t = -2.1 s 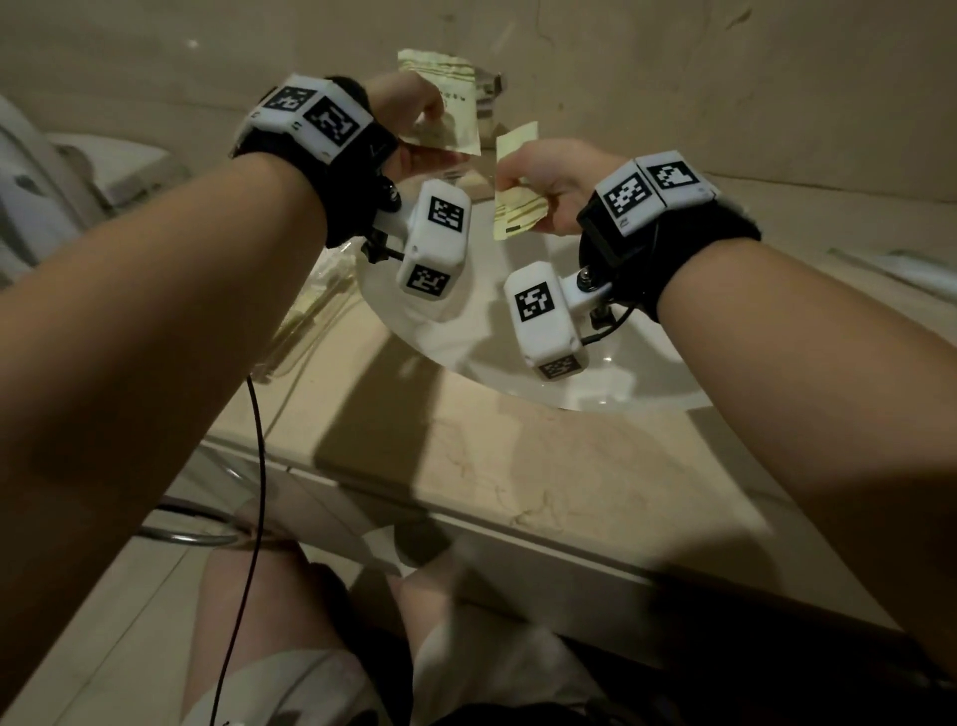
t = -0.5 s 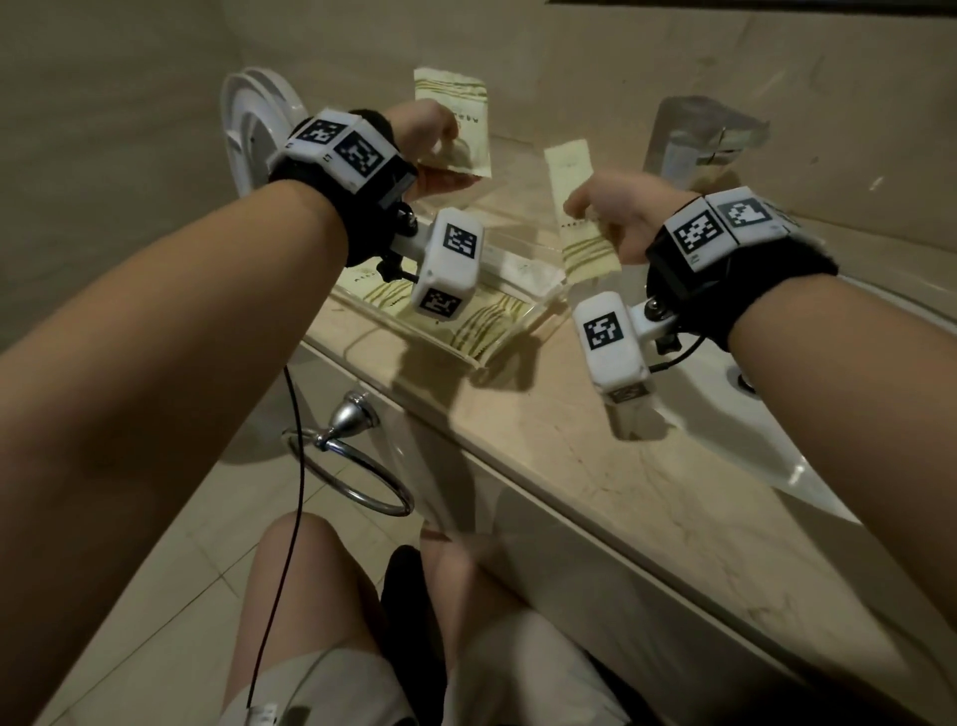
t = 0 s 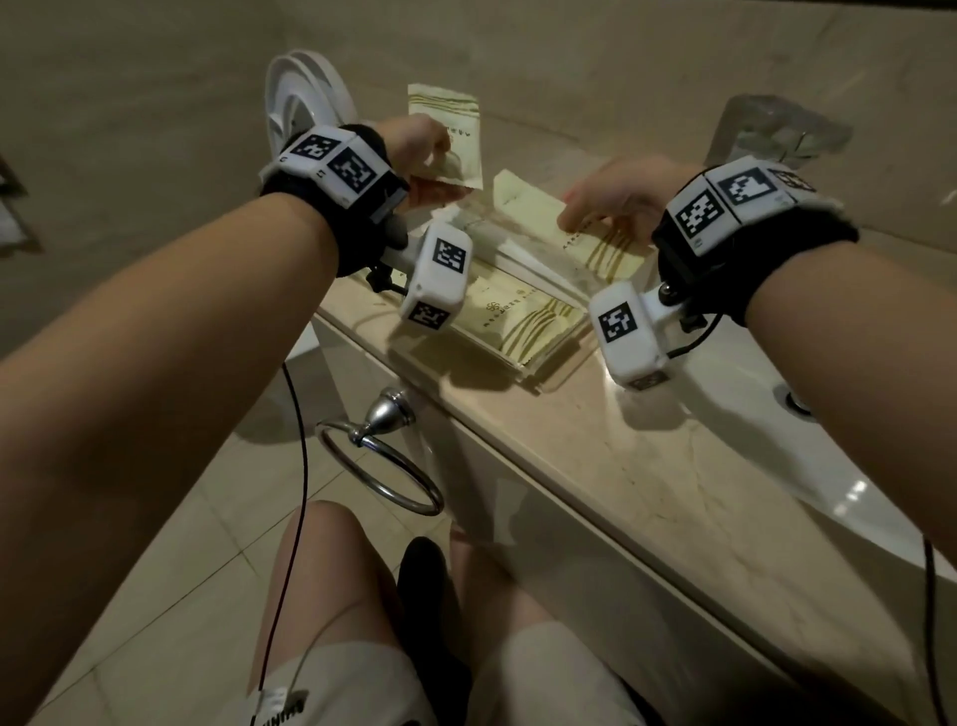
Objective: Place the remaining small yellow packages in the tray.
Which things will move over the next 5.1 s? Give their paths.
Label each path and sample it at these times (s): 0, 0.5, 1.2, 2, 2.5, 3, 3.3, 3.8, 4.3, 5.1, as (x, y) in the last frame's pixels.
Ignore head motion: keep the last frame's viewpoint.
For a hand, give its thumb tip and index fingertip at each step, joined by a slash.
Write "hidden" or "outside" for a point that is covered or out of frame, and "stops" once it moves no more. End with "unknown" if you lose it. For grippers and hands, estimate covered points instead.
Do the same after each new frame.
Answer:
wide yellow striped packet: (449, 136) (407, 147) (449, 198) (477, 212) (494, 185) (490, 202) (486, 209) (430, 236) (417, 259) (428, 272)
narrow yellow striped packet: (565, 228) (520, 256) (522, 284) (522, 284) (522, 284) (522, 284) (522, 284) (522, 284) hidden hidden
left hand: (442, 154)/(451, 154) (406, 169)/(415, 162) (441, 206)/(447, 216) (463, 214)/(462, 225) (481, 193)/(482, 191) (444, 204)/(441, 204) (439, 202)/(445, 191) (401, 206)/(395, 211) (384, 239)/(382, 238) (375, 222)/(371, 222)
right hand: (557, 232)/(556, 225) (512, 251)/(504, 238) (564, 283)/(556, 275) (583, 299)/(591, 294) (531, 183)/(535, 185) (535, 213)/(543, 214) (539, 222)/(539, 224) (487, 248)/(491, 246) (470, 262)/(487, 262) (468, 254)/(474, 255)

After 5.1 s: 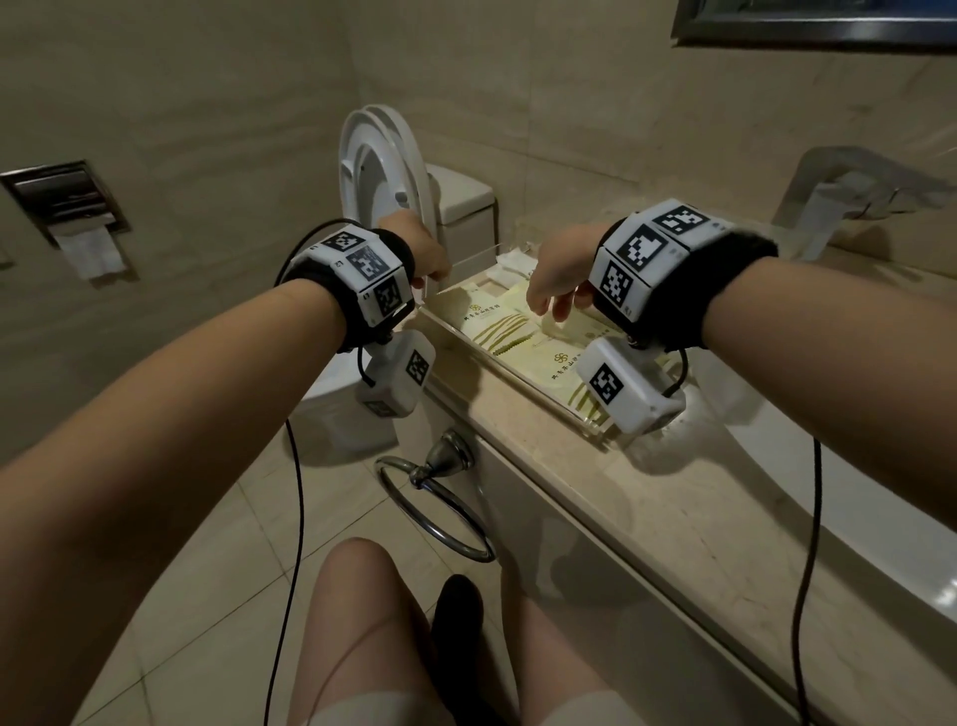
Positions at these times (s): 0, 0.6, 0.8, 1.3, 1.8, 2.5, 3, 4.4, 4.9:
left hand: (444, 270)/(440, 269) (483, 178)/(486, 187) (496, 146)/(503, 153) (617, 119)/(626, 131) (796, 137)/(816, 150) outside outside outside unknown
right hand: (537, 305)/(545, 308) (549, 224)/(554, 245) (572, 193)/(577, 213) (713, 152)/(713, 175) (932, 159)/(938, 187) outside outside unknown

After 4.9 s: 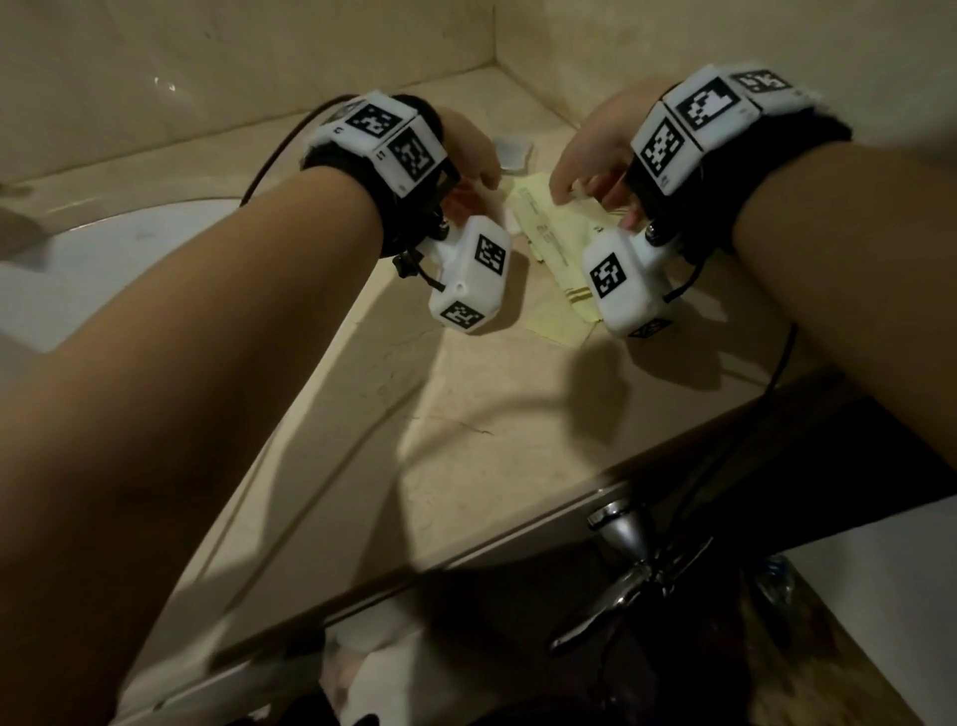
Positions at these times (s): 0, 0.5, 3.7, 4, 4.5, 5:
small yellow sachet: (532, 214) (532, 214) outside outside outside outside
small yellow sachet: (576, 232) (576, 232) outside outside outside outside
right hand: (551, 193)/(569, 187) (565, 204)/(590, 194) outside outside outside outside

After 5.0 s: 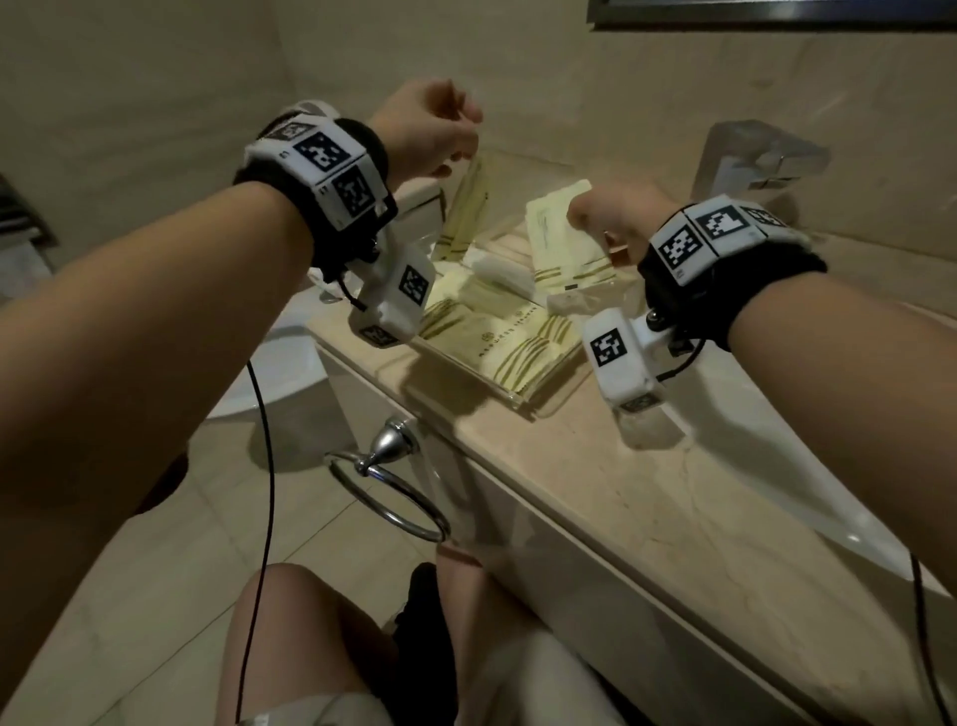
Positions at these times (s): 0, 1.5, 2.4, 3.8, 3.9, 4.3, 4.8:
small yellow sachet: (464, 213) (506, 316) (439, 257) (422, 284) (420, 286) (431, 294) (431, 294)
small yellow sachet: (565, 240) (577, 217) (534, 246) (536, 263) (537, 263) (535, 265) (528, 262)
left hand: (477, 146)/(484, 125) (499, 319)/(493, 305) (408, 255)/(417, 238) (384, 281)/(380, 287) (377, 286)/(371, 290) (391, 257)/(371, 252) (513, 217)/(520, 229)
right hand: (572, 218)/(582, 214) (587, 196)/(588, 197) (543, 195)/(552, 211) (556, 251)/(558, 235) (556, 251)/(558, 235) (555, 250)/(554, 230) (547, 243)/(542, 219)

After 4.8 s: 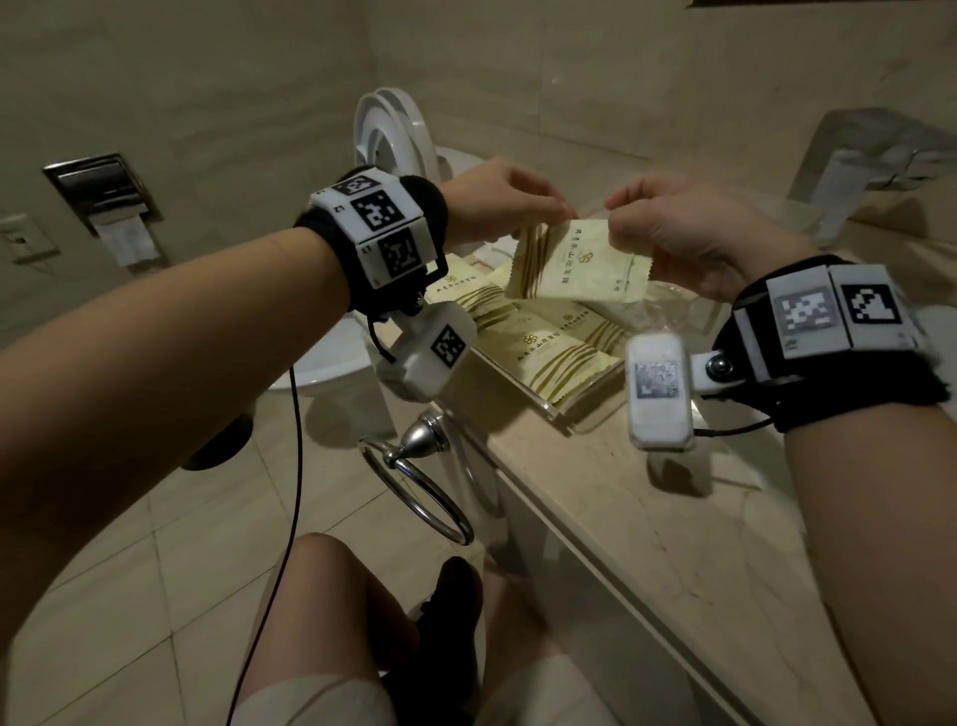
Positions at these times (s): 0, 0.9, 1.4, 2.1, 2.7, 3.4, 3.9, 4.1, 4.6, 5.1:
small yellow sachet: (580, 262) (577, 254) (535, 328) (550, 345) (550, 345) (550, 345) (550, 345) (550, 345) (550, 345) hidden
left hand: (570, 211)/(578, 225) (523, 215)/(525, 228) (474, 315)/(470, 262) (511, 329)/(517, 279) (508, 323)/(518, 293) (518, 292)/(521, 263) (631, 254)/(639, 221) (697, 252)/(700, 224) (921, 285)/(884, 269) outside
right hand: (606, 241)/(601, 214) (577, 257)/(578, 261) (531, 339)/(542, 335) (531, 339)/(549, 347) (536, 373)/(532, 308) (558, 340)/(560, 284) (664, 325)/(664, 310) (728, 322)/(722, 312) outside/(955, 345) outside

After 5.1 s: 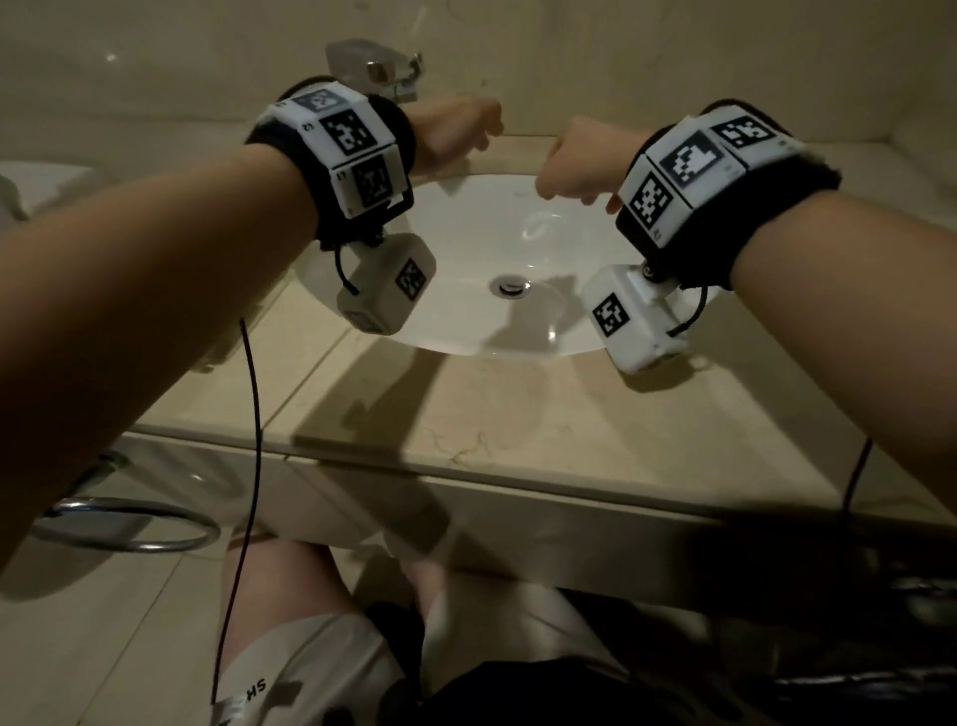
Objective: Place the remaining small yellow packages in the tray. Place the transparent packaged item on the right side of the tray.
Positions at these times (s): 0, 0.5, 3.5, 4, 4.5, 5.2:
translucent white packet: hidden hidden hidden hidden (769, 128) (599, 33)
long slim yellow packet: hidden hidden hidden hidden (837, 232) (684, 173)
left hand: (495, 124)/(503, 141) (625, 112)/(632, 141) unknown
right hand: (550, 175)/(552, 177) (684, 155)/(683, 165) unknown

